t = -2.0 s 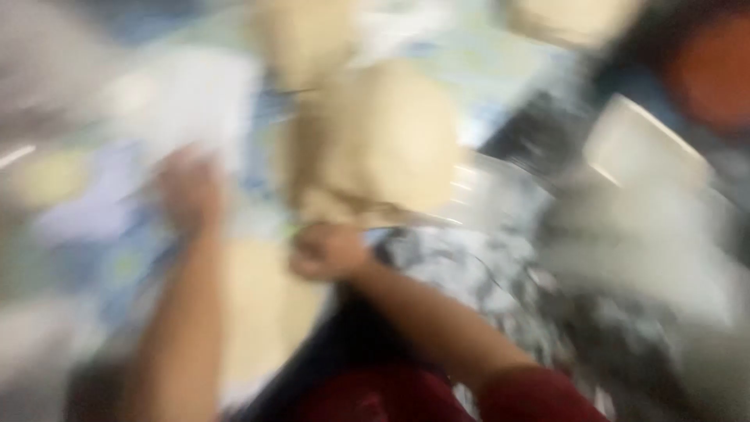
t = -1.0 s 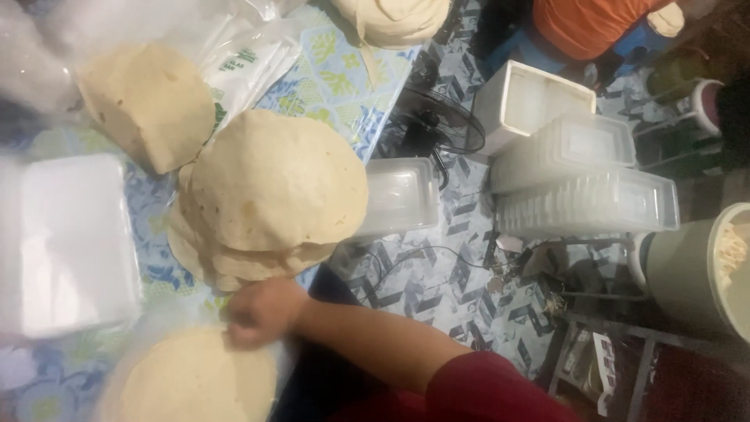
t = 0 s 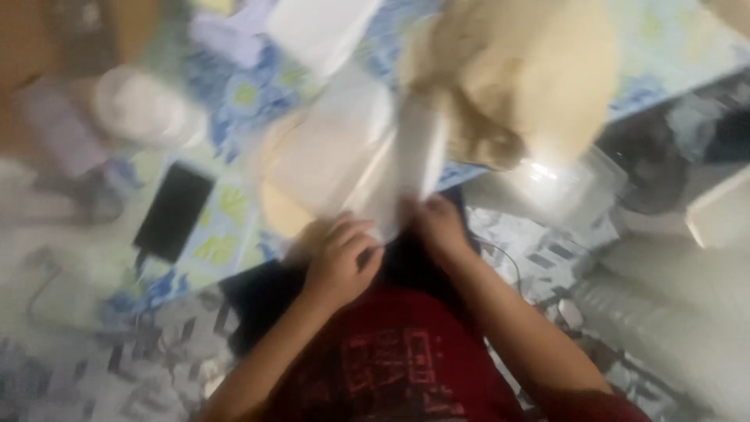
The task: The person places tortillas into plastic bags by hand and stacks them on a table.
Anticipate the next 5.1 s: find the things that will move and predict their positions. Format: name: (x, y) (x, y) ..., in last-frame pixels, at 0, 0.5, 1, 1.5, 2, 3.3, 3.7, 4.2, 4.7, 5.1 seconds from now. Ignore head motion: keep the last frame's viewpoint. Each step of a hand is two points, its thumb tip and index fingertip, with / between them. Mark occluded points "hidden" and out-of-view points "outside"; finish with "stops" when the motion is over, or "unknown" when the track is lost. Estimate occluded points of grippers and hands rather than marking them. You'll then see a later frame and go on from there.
clear plastic sheet: (369, 158) (386, 155) (405, 145) (420, 178) (421, 154) (316, 175) (313, 183) stops
clear plastic sheet: hidden hidden (309, 21) (326, 17) stops
pale round tortilla: (551, 70) (551, 70) (551, 70) (551, 70) (551, 70) (551, 70) (551, 70) (508, 46) (522, 37) (522, 37)
left hand: (378, 249)/(370, 246) (406, 222)/(392, 197) (225, 12)/(217, 12) (437, 211)/(433, 202) (191, 49)/(173, 21) (255, 217)/(223, 201) (261, 204)/(234, 187) (258, 184)/(220, 160) (246, 234)/(223, 222) (247, 233)/(226, 221)
right hand: (408, 200)/(404, 209) (406, 198)/(397, 195) (456, 203)/(451, 205) (442, 192)/(435, 196) (510, 183)/(492, 173) (361, 151)/(370, 145) (377, 147)/(386, 129) (433, 90)/(434, 85) (452, 80)/(459, 58) (451, 83)/(458, 79)

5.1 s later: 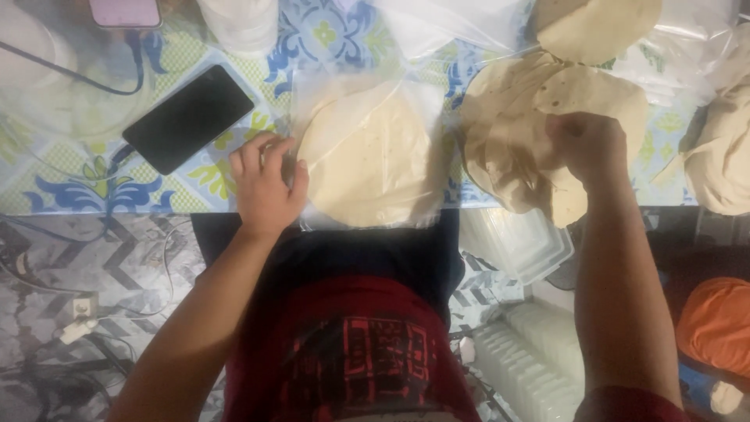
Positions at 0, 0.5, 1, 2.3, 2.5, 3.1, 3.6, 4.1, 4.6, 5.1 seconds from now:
pale round tortilla: (592, 123) (590, 123) (591, 120) (588, 110) (594, 106) (539, 166) (479, 233) (439, 259) (381, 151) (342, 162)
left hand: (300, 163)/(289, 140) (300, 163)/(290, 140) (300, 162)/(290, 140) (527, 185)/(546, 127) (518, 166)/(518, 154) (513, 172)/(527, 138) (247, 153)/(200, 116) (361, 270)/(335, 174) (334, 192)/(338, 180) (317, 74)/(297, 41)
right hand: (552, 129)/(553, 128) (536, 133)/(542, 129) (548, 124)/(552, 130) (573, 116)/(579, 123) (595, 106)/(605, 109) (607, 98)/(610, 99) (522, 242)/(530, 230) (484, 306)/(487, 288) (464, 196)/(465, 192) (384, 224)/(372, 210)

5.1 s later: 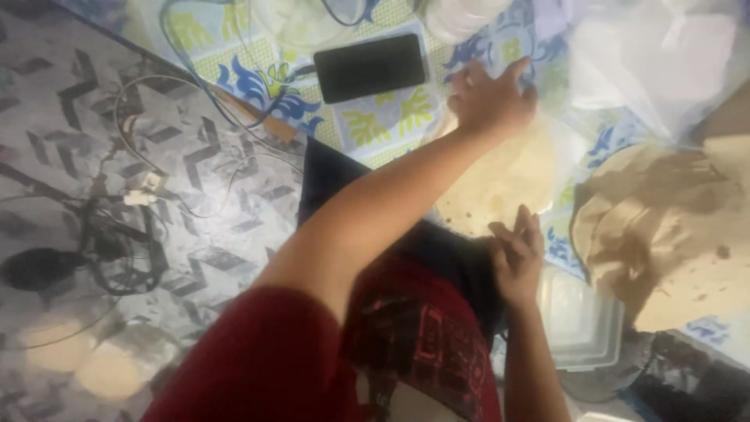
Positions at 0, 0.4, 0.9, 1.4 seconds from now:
clear plastic sheet: (656, 68) (653, 60) (639, 155) (508, 167)
left hand: (527, 91)/(528, 56) (719, 89)/(738, 55) (685, 136)/(706, 101) (481, 145)/(492, 101)
right hand: (497, 246)/(495, 229) (535, 230)/(537, 211) (720, 198)/(698, 167) (565, 221)/(584, 216)

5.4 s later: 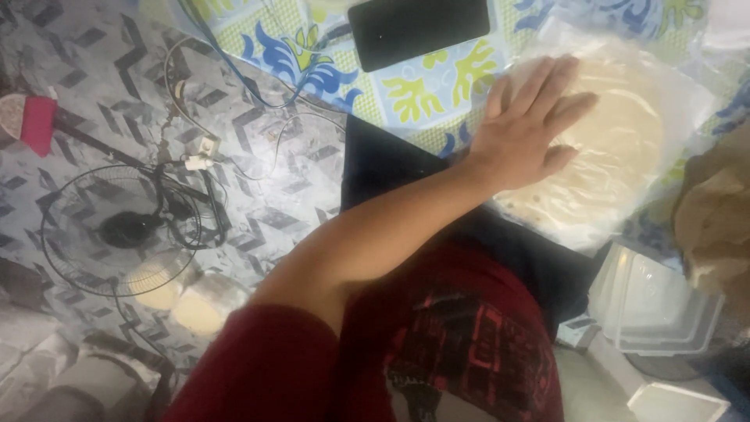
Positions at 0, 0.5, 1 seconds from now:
left hand: (571, 152)/(592, 94) (650, 269)/(726, 189) (541, 187)/(564, 189)

